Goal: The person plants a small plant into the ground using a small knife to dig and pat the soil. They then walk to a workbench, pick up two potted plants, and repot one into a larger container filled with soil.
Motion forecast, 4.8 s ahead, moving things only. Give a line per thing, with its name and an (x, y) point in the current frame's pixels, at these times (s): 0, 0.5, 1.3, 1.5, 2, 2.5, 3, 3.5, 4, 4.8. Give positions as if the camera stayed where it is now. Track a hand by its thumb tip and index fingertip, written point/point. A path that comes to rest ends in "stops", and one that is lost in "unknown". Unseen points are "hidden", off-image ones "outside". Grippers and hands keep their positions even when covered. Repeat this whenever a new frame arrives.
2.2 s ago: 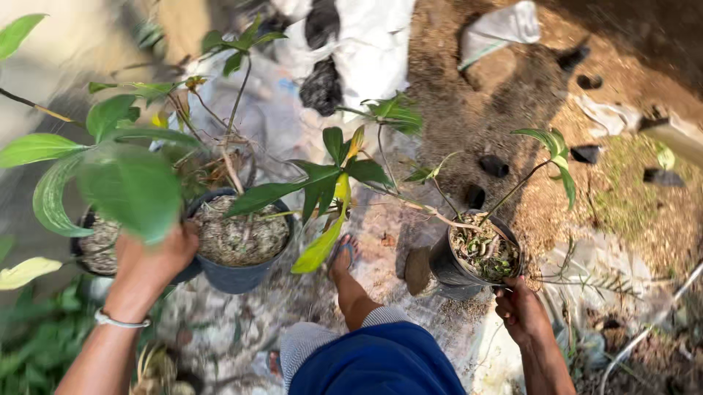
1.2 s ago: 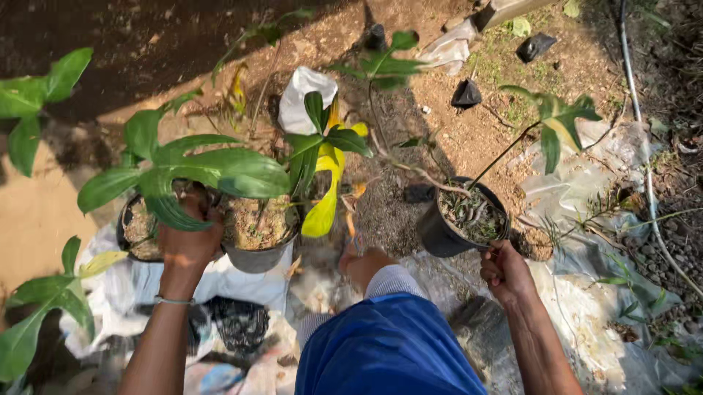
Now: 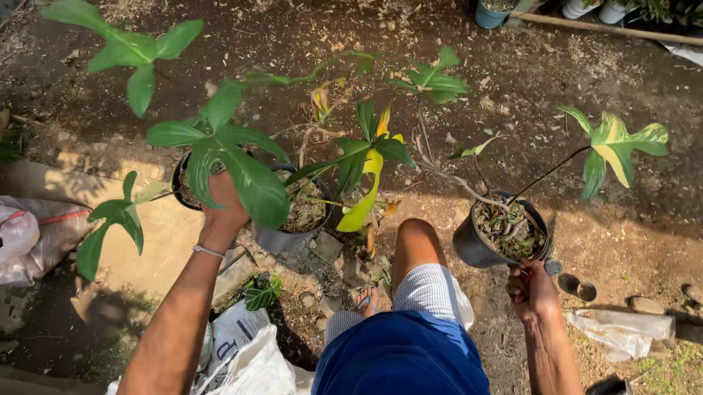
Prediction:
black plastic pot: (501, 232) (466, 167) (441, 243) (387, 290) (298, 269) (295, 191) (307, 196) (411, 196) (546, 115) outside
variegated plant with long stems and root ball: (502, 207) (471, 146) (451, 232) (409, 283) (323, 281) (318, 209) (340, 210) (439, 211) (588, 108) outside
black pot with leggy yellow-leaved plant: (292, 208) (306, 114) (345, 39) (353, 34) (381, 56) (375, 64) (376, 56) outside outside outside
small black pot with green lobed-leaf plant: (198, 182) (235, 92) (325, 0) outside (406, 24) (395, 40) (398, 32) outside outside outside
small pink-handled knife: hidden hidden (440, 277) (390, 329) hidden hidden hidden hidden hidden outside
left hand: (261, 183)/(252, 171) (276, 100)/(270, 106) (346, 46)/(347, 37) (361, 48)/(371, 36) (380, 59)/(386, 57) (374, 75)/(379, 76) (373, 72)/(378, 73) outside outside outside
right hand: (526, 260)/(525, 269) (485, 194)/(485, 201) (431, 269)/(424, 265) (388, 321)/(377, 316) (288, 285)/(284, 274) (275, 200)/(273, 189) (293, 209)/(291, 197) (410, 194)/(405, 185) (520, 126)/(513, 126) outside

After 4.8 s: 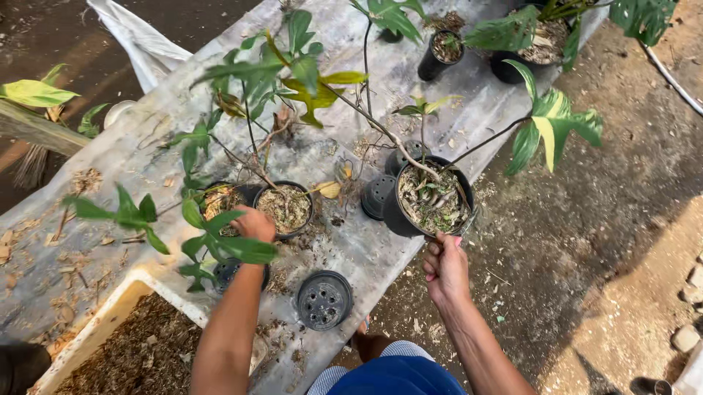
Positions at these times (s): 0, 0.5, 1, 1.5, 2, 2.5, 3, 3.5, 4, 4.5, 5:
black plastic pot: (428, 201) (318, 253) outside outside outside outside outside outside outside outside (327, 318)
variegated plant with long stems and root ball: (429, 172) (332, 191) (209, 293) (174, 323) (182, 298) (189, 287) (228, 244) (248, 212) (250, 223) (209, 274) (140, 328)
small pink-handled knife: (461, 229) (381, 243) (274, 308) (208, 313) (214, 293) (218, 283) (267, 222) (275, 199) (277, 205) hidden hidden
left hand: (262, 208)/(240, 205) (276, 242)/(313, 223) (162, 366)/(195, 328) outside/(167, 379) outside/(157, 369) (124, 394)/(159, 368) outside outside outside outside (393, 303)/(368, 258)
right hand: (440, 235)/(441, 247) (365, 258)/(356, 271) (257, 318)/(261, 300) (194, 336)/(205, 338) (195, 315)/(202, 320) (197, 301)/(203, 305) (245, 234)/(248, 235) (251, 204)/(261, 203) (256, 213)/(258, 210) (206, 263)/(212, 256) (131, 332)/(142, 331)

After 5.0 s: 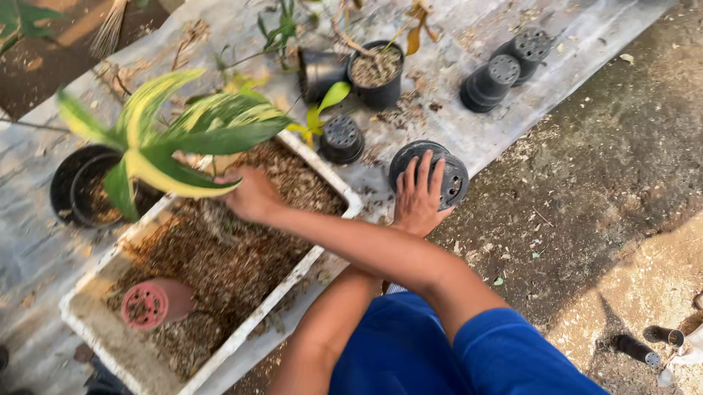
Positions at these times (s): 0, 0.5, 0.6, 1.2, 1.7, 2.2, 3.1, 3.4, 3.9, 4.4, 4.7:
black plastic pot: (429, 174) (417, 173) (415, 174) (433, 161) stops
variegated plant with long stems and root ball: (220, 189) (250, 220) (255, 226) (235, 217) (225, 221) (220, 197) (247, 197) (260, 186) (257, 190) (260, 166) (237, 171)
small pink-handled knife: hidden hidden (256, 206) (220, 190) (283, 192) (285, 158) (305, 173) (324, 144) stops
left hand: (451, 209)/(440, 160) (421, 201)/(418, 171) (419, 213)/(407, 182) (228, 213)/(205, 211) (200, 221)/(200, 232) (194, 211)/(192, 214) (227, 197)/(217, 203) (241, 216)/(241, 213) (257, 213)/(252, 215) (246, 167)/(245, 164) (208, 174)/(211, 166)
right hand: (214, 189)/(219, 193) (243, 219)/(243, 217) (243, 209)/(251, 209) (212, 196)/(227, 197) (265, 209)/(263, 190) (272, 171)/(291, 171) (285, 189)/(293, 178) (309, 154)/(317, 154) (308, 165)/(308, 152) (310, 155)/(323, 149) (309, 155)/(319, 151)

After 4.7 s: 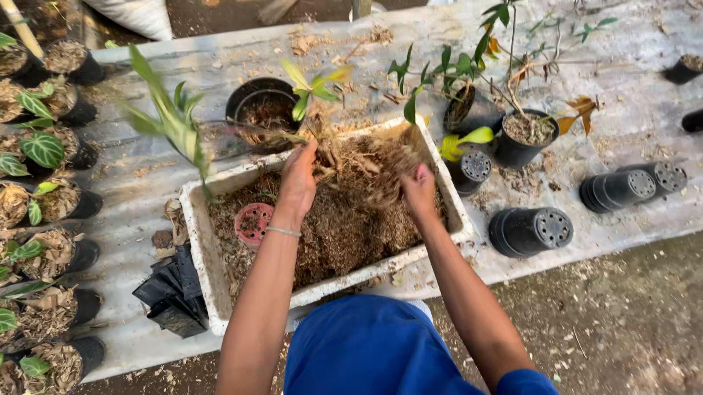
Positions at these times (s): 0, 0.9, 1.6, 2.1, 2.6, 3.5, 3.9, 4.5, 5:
variegated plant with long stems and root ball: (335, 157) (330, 168) (307, 155) (312, 178) (342, 186) (317, 179) (329, 164) (314, 157) (315, 146)
small pink-handled knife: (418, 172) (410, 181) (384, 191) (366, 186) (395, 178) (358, 178) (404, 159) (377, 170) (361, 173)
left hand: (317, 146)/(318, 142) (292, 146)/(297, 150) (259, 137)/(264, 141) (299, 182)/(279, 170) (350, 199)/(351, 197) (294, 174)/(302, 186) (289, 155)/(296, 153) (283, 147)/(291, 139) (292, 146)/(293, 131)
right hand: (397, 175)/(409, 176) (405, 176)/(398, 190) (366, 181)/(373, 184) (371, 181)/(372, 181) (375, 185)/(383, 183) (360, 176)/(366, 174) (388, 170)/(396, 170) (381, 169)/(384, 164) (378, 155)/(379, 159)

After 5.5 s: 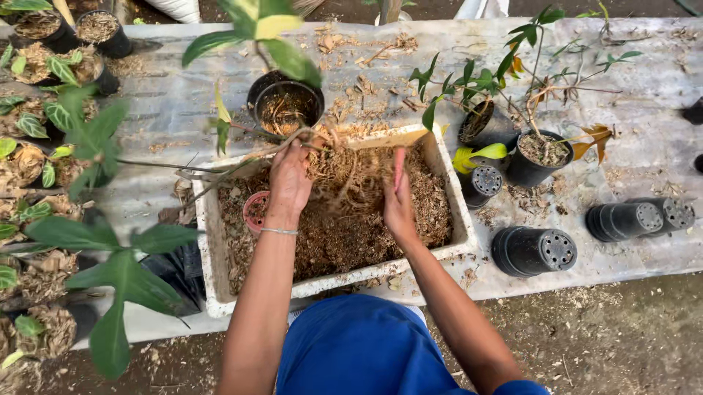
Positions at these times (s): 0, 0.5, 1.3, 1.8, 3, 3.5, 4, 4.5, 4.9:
variegated plant with long stems and root ball: (325, 157) (290, 146) (287, 197) (287, 203) (337, 208) (324, 182) (324, 182) (306, 187) (296, 190)
small pink-handled knife: (399, 165) (399, 210) (440, 232) stops
pink plastic pot: (256, 213) (256, 213) hidden hidden (221, 216) (280, 205) (448, 183) (549, 241) (585, 234)
left hand: (298, 140)/(307, 136) (250, 140)/(261, 138) (233, 175)/(247, 173) (247, 173)/(262, 176) (200, 208)/(200, 216) (295, 232)/(254, 178) (250, 206)/(241, 192) (245, 226)/(236, 215) (235, 239)/(224, 228)
right hand: (386, 182)/(397, 161) (387, 215)/(381, 210) (343, 234)/(328, 210) (341, 205)/(336, 191) (361, 204)/(372, 192) (272, 249)/(291, 184) (421, 204)/(465, 197) (485, 263)/(532, 255) (493, 270)/(530, 261)

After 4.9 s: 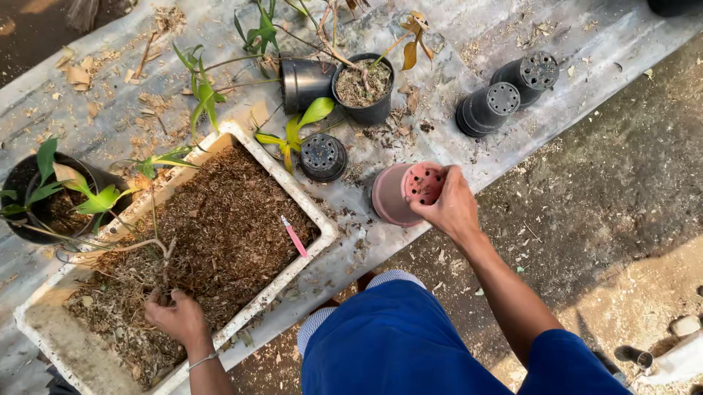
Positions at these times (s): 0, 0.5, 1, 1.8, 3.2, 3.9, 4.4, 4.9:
variegated plant with long stems and root ball: (148, 269) (152, 270) (162, 254) (20, 354) (115, 269) (97, 267) (111, 253) (19, 354)
pink plastic pot: (408, 193) (439, 129) stops
left hand: (178, 295)/(162, 291) (182, 292)/(163, 292) (238, 210)/(213, 215) (92, 217)/(101, 218) (85, 226)/(86, 223) (116, 213)/(131, 192) (78, 233)/(84, 225) (88, 232)/(95, 223)
right hand: (412, 201)/(443, 173) (434, 150)/(454, 117) (473, 155)/(479, 152) (199, 215)/(213, 185) (262, 148)/(266, 146) (234, 201)/(231, 193) (277, 154)/(278, 134) (244, 194)/(264, 160)

